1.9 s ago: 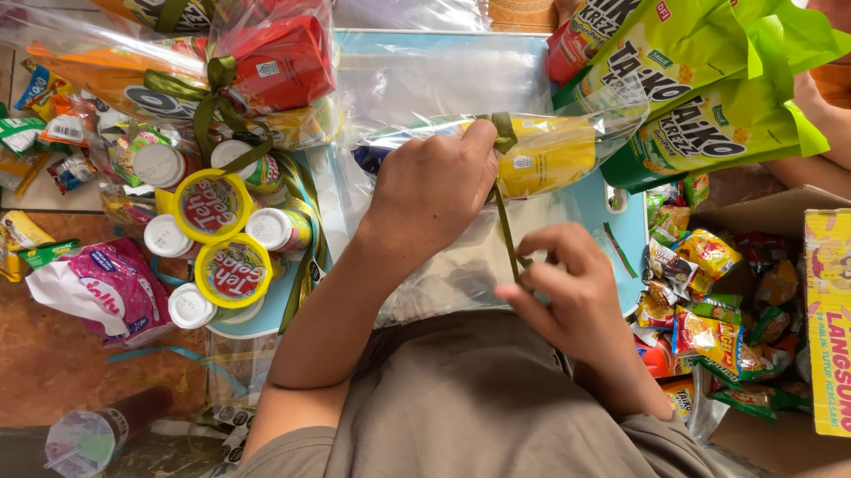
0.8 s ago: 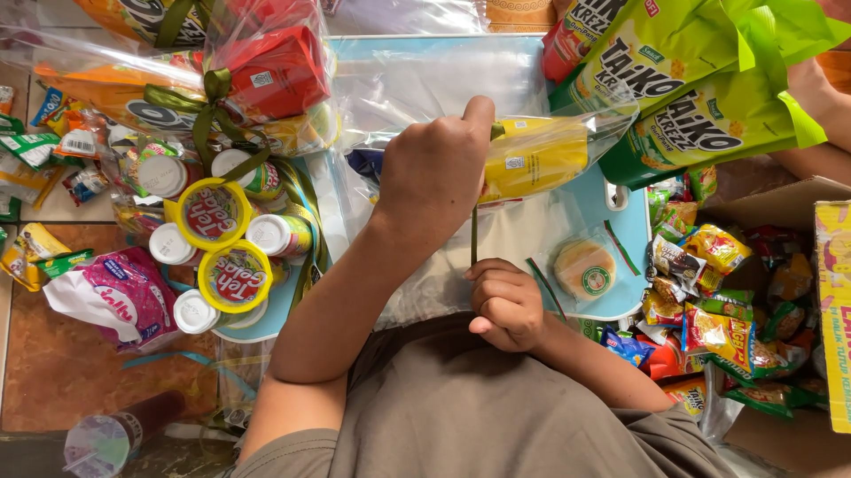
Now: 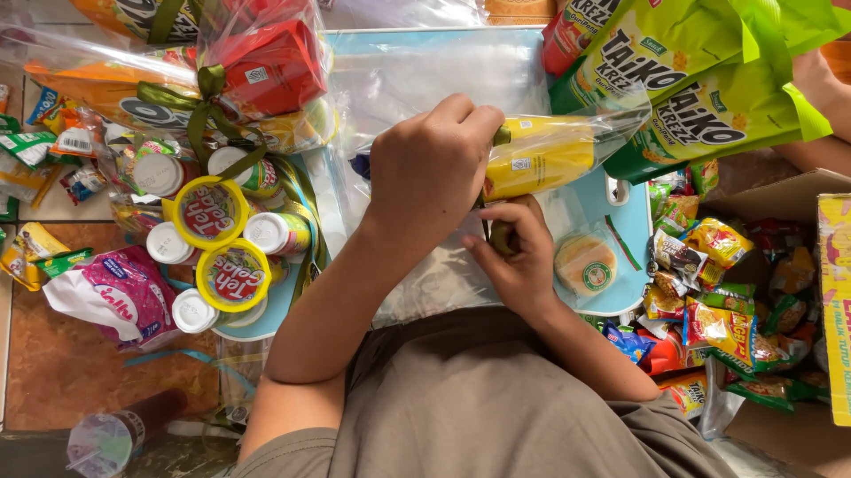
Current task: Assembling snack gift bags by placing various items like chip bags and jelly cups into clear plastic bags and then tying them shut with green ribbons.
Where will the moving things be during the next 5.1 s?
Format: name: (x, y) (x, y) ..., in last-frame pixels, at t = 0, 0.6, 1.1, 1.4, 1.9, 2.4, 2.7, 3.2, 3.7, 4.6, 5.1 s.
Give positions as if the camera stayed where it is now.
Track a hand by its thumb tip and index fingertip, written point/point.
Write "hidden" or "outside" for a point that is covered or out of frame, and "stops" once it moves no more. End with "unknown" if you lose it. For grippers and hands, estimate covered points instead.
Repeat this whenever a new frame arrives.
clear gift bag with blue and yellow snacks: (497, 155) (496, 150) (507, 152) (500, 156) (501, 153) (503, 153) (481, 151) (475, 151) (485, 160) stops
olive green ribbon: (484, 212) (483, 192) (495, 224) (493, 230) (489, 213) (483, 229) (495, 196) (481, 203) (485, 200) (480, 190) (479, 176)
left hand: (472, 139)/(474, 136) (474, 134)/(486, 127) (498, 147)/(502, 139) (485, 137)/(491, 129) (483, 122)/(494, 116) (500, 137)/(509, 130) (532, 256)/(549, 250) (517, 310)/(527, 303) (503, 303)/(512, 298) (475, 212)/(473, 195) (473, 176)/(499, 182)
right hand: (471, 241)/(485, 215) (487, 217)/(492, 183) (487, 215)/(487, 184) (484, 216)/(485, 195) (492, 218)/(484, 191) (484, 219)/(478, 190) (479, 220)/(468, 181) (493, 226)/(469, 185) (493, 222)/(480, 192) (489, 215)/(483, 186) (497, 215)/(476, 182)

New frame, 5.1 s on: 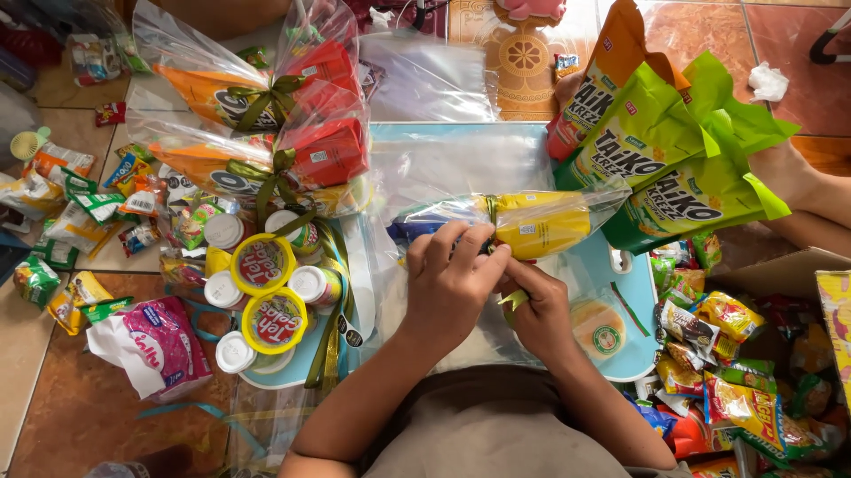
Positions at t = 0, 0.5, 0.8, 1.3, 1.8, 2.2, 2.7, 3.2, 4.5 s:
olive green ribbon: (493, 242) (493, 213) (493, 212) (493, 222) (496, 253) (493, 264) (488, 259) (488, 252) (493, 247)
left hand: (488, 242)/(510, 247) (500, 240)/(504, 243) (498, 239)/(499, 242) (495, 241)/(495, 241) (494, 246)/(493, 246) (493, 246)/(493, 244) (487, 245)/(489, 246) (487, 232)/(487, 240) (489, 225)/(491, 234)
right hand: (509, 276)/(491, 246) (500, 270)/(492, 244) (499, 268)/(494, 241) (496, 280)/(495, 237) (575, 291)/(506, 244) (517, 267)/(505, 246) (517, 248)/(504, 234) (516, 237)/(507, 241) (518, 235)/(517, 244)

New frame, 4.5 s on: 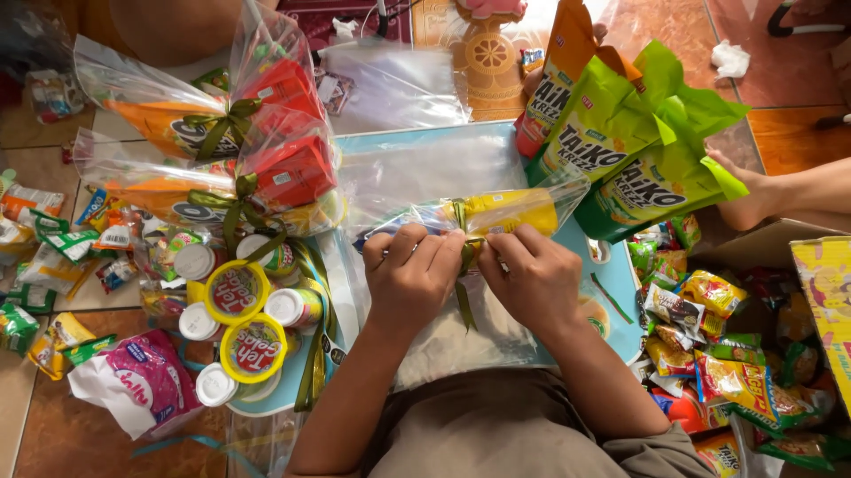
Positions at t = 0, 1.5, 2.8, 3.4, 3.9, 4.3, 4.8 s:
olive green ribbon: (467, 250) (461, 255) (462, 278) (454, 260) (458, 261) (455, 253) (457, 245)
left hand: (460, 229)/(463, 238) (452, 235)/(452, 241) (455, 283)/(464, 273) (458, 279)/(451, 255) (451, 276)/(451, 257) stops
right hand: (492, 236)/(492, 245) (504, 257)/(464, 243) (492, 271)/(452, 242) (488, 271)/(452, 240) (497, 271)/(464, 239) (470, 257)/(460, 240) (483, 253)/(462, 242)

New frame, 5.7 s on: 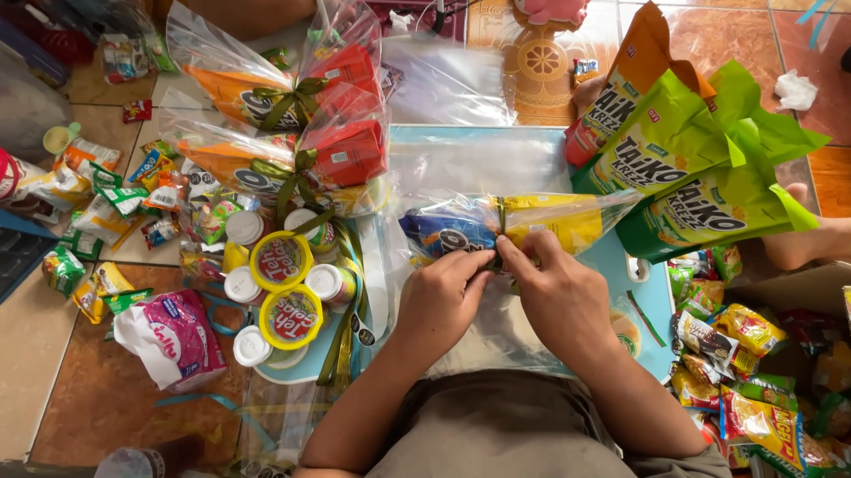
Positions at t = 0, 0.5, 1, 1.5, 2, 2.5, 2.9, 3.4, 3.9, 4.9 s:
left hand: (489, 275)/(495, 254) (488, 275)/(494, 257) (488, 276)/(495, 257) (489, 274)/(496, 258) (494, 257)/(494, 249) (489, 233)/(486, 235) (490, 230)/(485, 228) (489, 223)/(482, 229) (489, 227)/(473, 237) (484, 252)/(489, 263)

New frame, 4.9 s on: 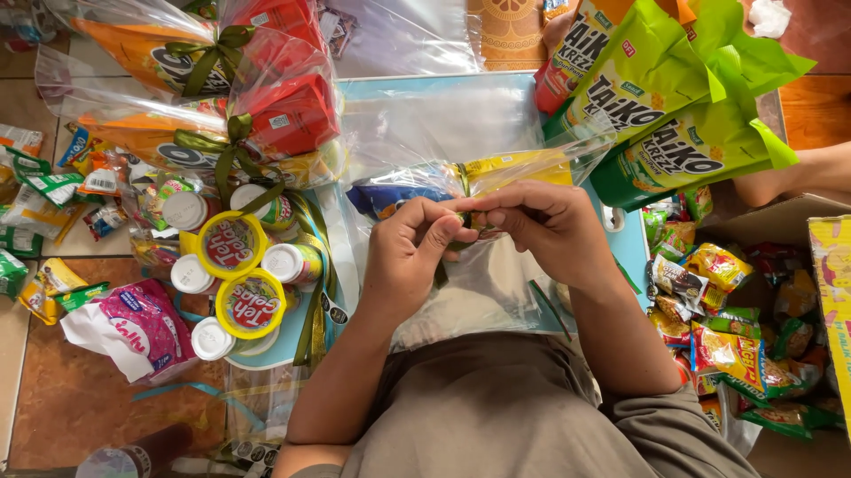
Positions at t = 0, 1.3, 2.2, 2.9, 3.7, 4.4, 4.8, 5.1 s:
clear gift bag with blue and yellow snacks: (468, 179) (474, 183) (472, 184) (468, 182) (472, 195) (477, 194) stops
left hand: (455, 217)/(462, 228) (471, 227)/(471, 217) (467, 219)/(469, 215) (462, 216)/(459, 213) (456, 250)/(473, 228) (480, 256)/(482, 229) (474, 249)/(473, 228) (476, 231)/(483, 230)
right hand: (488, 214)/(480, 207) (490, 217)/(472, 233) (480, 216)/(466, 230) (485, 208)/(471, 222) (482, 247)/(477, 240) (477, 244)/(476, 232) (476, 246)/(468, 235) (478, 230)/(468, 229)

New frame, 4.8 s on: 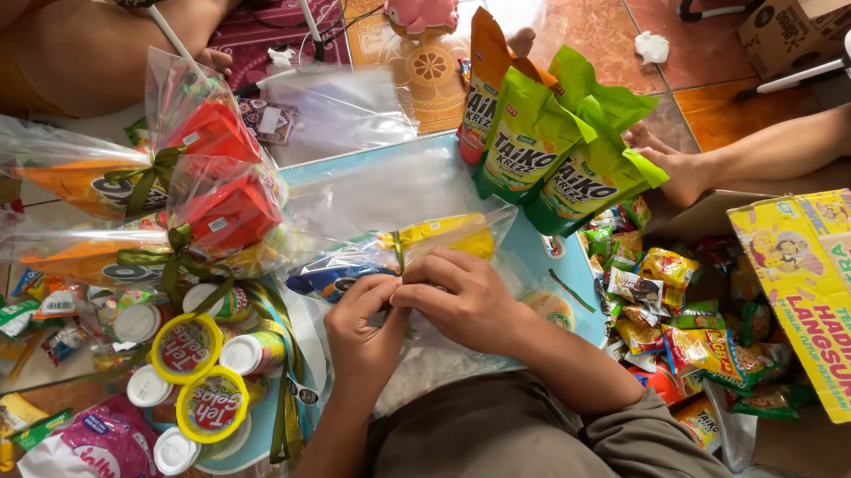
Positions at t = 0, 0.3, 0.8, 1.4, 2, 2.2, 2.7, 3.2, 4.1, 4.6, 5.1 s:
olive green ribbon: (400, 268) (398, 269) (399, 285) (401, 278) (397, 290) (393, 291) (395, 291) (396, 289) (391, 282) (387, 278) (391, 270)
left hand: (410, 302)/(404, 283) (406, 285)/(412, 283) (401, 285)/(407, 283) (402, 307)/(403, 290) (399, 306)/(401, 288) (398, 302)/(399, 285) (398, 303)/(398, 287) (398, 287)/(398, 280) (399, 281)/(401, 280) (393, 281)/(399, 282) (398, 287)/(406, 300)
right hand: (407, 300)/(394, 292) (400, 287)/(392, 287) (399, 282)/(399, 281) (410, 299)/(407, 290) (411, 293)/(399, 269) (408, 293)/(400, 278) (410, 288)/(402, 278) (402, 278)/(396, 278) (408, 283)/(393, 288) (410, 275)/(396, 287) (404, 275)/(395, 279)

